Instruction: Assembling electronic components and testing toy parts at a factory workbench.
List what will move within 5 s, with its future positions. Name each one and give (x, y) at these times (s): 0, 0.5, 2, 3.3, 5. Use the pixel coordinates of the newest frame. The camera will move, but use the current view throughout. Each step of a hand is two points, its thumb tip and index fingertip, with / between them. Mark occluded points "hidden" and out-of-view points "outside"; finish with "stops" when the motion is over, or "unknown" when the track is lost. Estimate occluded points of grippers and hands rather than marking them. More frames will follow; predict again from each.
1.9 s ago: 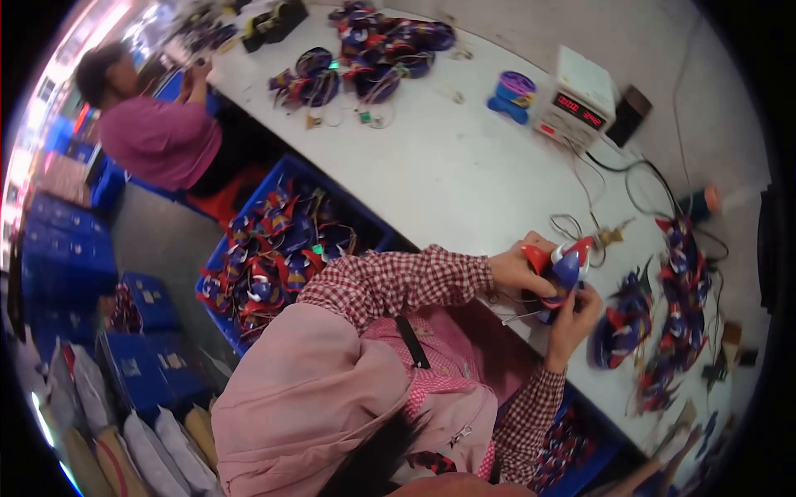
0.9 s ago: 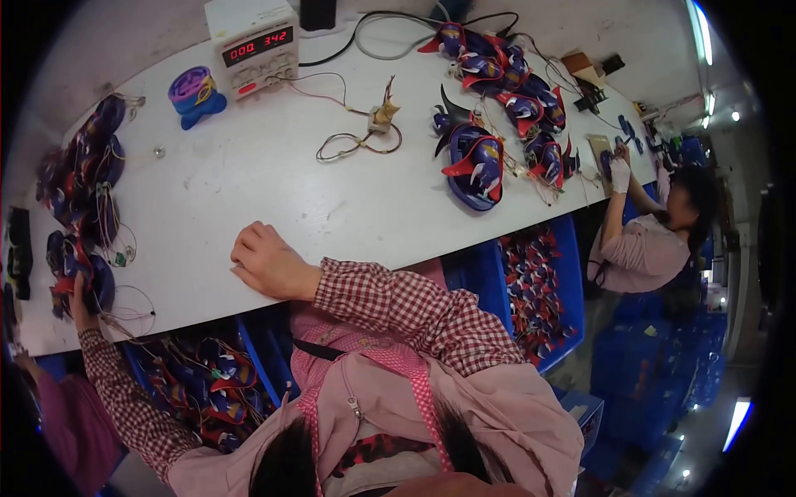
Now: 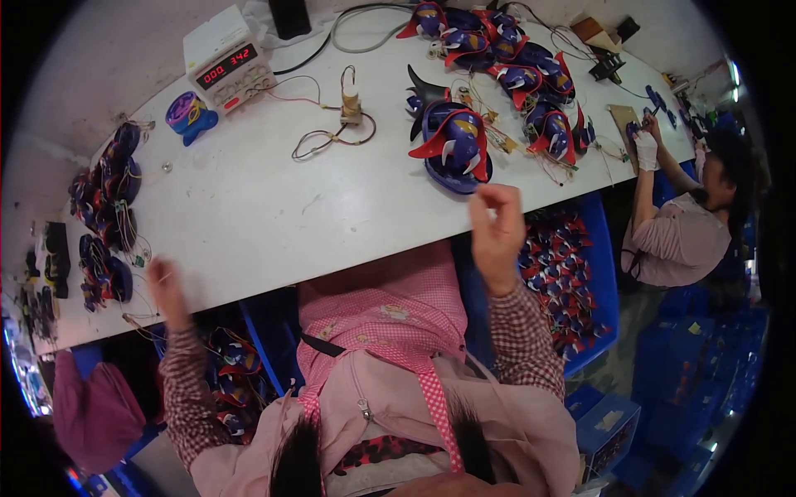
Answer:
purple horned toy figure with red cape: (456, 142) (460, 139) (508, 12) outside (304, 73)
round purple toy base: (453, 169) (453, 169) (441, 146) (588, 162) (611, 123)
wire harness with circuit board and speaker: hidden hidden hidden (522, 22) (434, 185)
left hand: (174, 268)/(161, 261) (480, 172)/(476, 105) (586, 4)/outside unknown
right hand: (469, 204)/(476, 193) (519, 227)/(521, 223) (473, 186)/(478, 165) (615, 189)/(608, 185) (642, 153)/(641, 139)

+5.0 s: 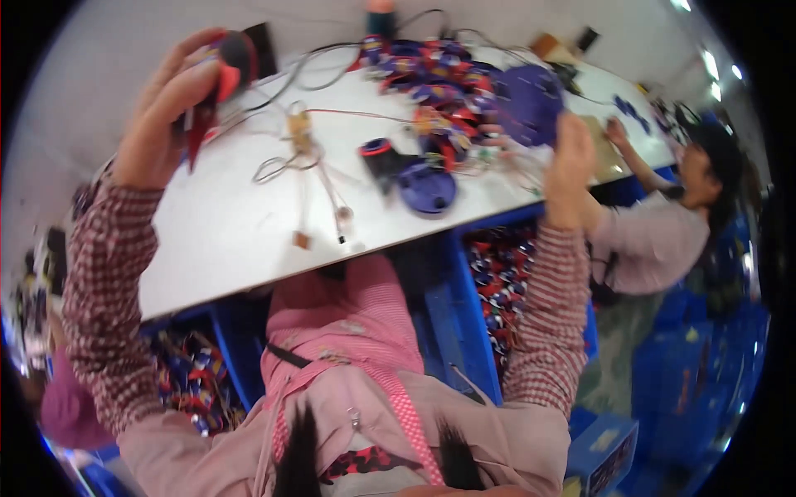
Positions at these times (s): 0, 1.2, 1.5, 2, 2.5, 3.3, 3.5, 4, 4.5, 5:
purple horned toy figure with red cape: (221, 84) (190, 241) stops
round purple toy base: (527, 106) (441, 234) (437, 243) (444, 242) (446, 240) (457, 224) (461, 216) (450, 223) (341, 281) (356, 241)
wire harness with circuit board and speaker: (313, 155) (235, 231) (242, 241) (243, 238) (246, 232) (245, 228) (241, 229) (243, 240) (244, 232) hidden
left hand: (203, 68)/(224, 40) (239, 242)/(229, 208) (340, 245)/(342, 222) (353, 229)/(356, 221) (343, 207)/(348, 207) (325, 204)/(331, 200) (330, 221)/(336, 206) (320, 218)/(322, 209) (312, 176)/(317, 186) (313, 179)/(318, 188)
right hand: (561, 122)/(562, 112) (483, 244)/(472, 233) (478, 254)/(470, 244) (484, 253)/(476, 243) (485, 254)/(479, 244) (498, 236)/(485, 224) (503, 225)/(491, 215) (495, 229)/(483, 220) (366, 296)/(368, 286) (379, 249)/(384, 241)

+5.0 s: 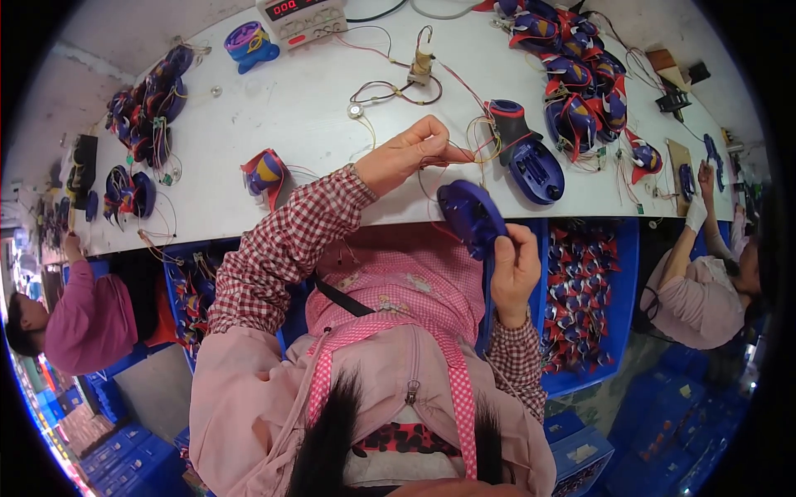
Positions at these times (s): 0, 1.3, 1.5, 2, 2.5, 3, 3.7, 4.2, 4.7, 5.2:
round purple toy base: (471, 219) (486, 179) (488, 184) (479, 185) (475, 149) (498, 145) (293, 179) (318, 131) (243, 117) (224, 230)
toy figure with black and red cape: (509, 125) (509, 125) (509, 125) (509, 125) (509, 125) (509, 125) (509, 125) (509, 125) (460, 137) (476, 131)
left hand: (441, 135)/(443, 145) (453, 200)/(457, 184) (467, 205)/(467, 181) (468, 195)/(455, 172) (451, 150)/(450, 142) (460, 132)/(464, 142) (274, 133)/(288, 138) (282, 82)/(293, 95) (199, 99)/(219, 94) (191, 205)/(219, 196)
right hand: (495, 238)/(500, 229) (493, 216)/(500, 206) (489, 223)/(501, 212) (500, 207)/(511, 196) (502, 207)/(507, 203) (497, 211)/(503, 212) (541, 194)/(544, 199) (451, 202)/(453, 171) (512, 129)/(502, 125) (540, 83)/(530, 86)

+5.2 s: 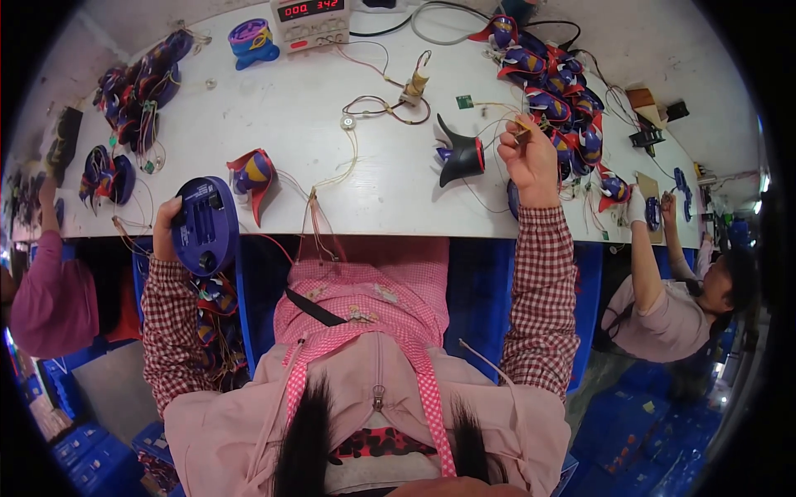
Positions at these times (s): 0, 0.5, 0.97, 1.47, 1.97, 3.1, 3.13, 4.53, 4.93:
purple horned toy figure with red cape: (252, 175) (252, 175) (252, 175) (252, 175) (253, 176) (238, 125) (240, 122) (227, 121) (227, 121)
round purple toy base: (204, 226) (281, 203) (348, 218) (398, 221) (453, 161) (401, 166) (403, 166) (401, 169) (402, 177)
toy figure with black and red cape: (459, 154) (508, 102) (502, 94) stops
round purple toy base: (514, 199) (514, 199) (518, 181) (526, 178) stops
taped battery test probe with leads: (414, 88) (414, 88) (414, 88) (414, 88) (414, 88) (414, 88) (414, 88) (413, 166) (414, 168)
left hand: (174, 196)/(202, 191) (245, 178)/(275, 166) (314, 203)/(334, 194) (370, 210)/(382, 194) (268, 205)/(234, 147) (215, 148)/(243, 115) (215, 148)/(244, 114) (384, 147)/(374, 148) (389, 150)/(382, 149)
right hand: (523, 115)/(513, 116) (523, 74)/(521, 76) (496, 180)/(503, 162) (416, 192)/(414, 175) (482, 177)/(471, 180) (427, 158)/(437, 152) (429, 148)/(443, 139) (407, 173)/(413, 158) (409, 174)/(414, 163)

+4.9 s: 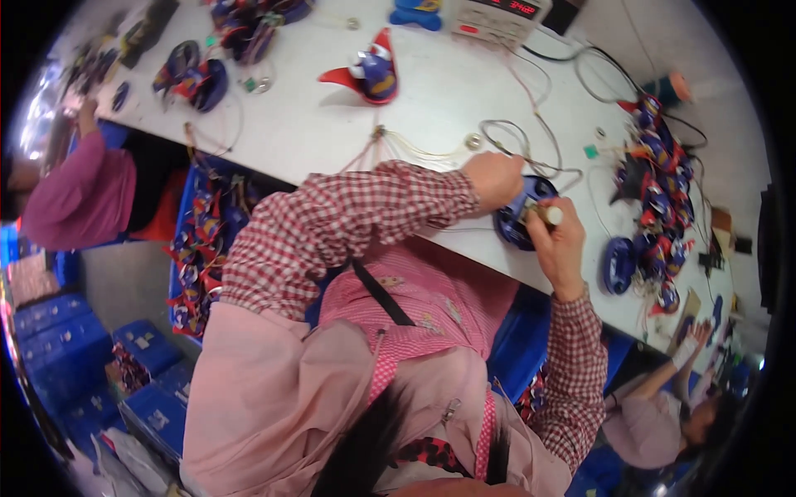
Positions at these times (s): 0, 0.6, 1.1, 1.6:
left hand: (516, 178)/(508, 171) (333, 130)/(334, 111) (368, 137)/(363, 120) (367, 118)/(353, 120)
right hand: (533, 216)/(542, 208) (511, 256)/(528, 243) (376, 222)/(379, 214) (378, 212)/(386, 208)

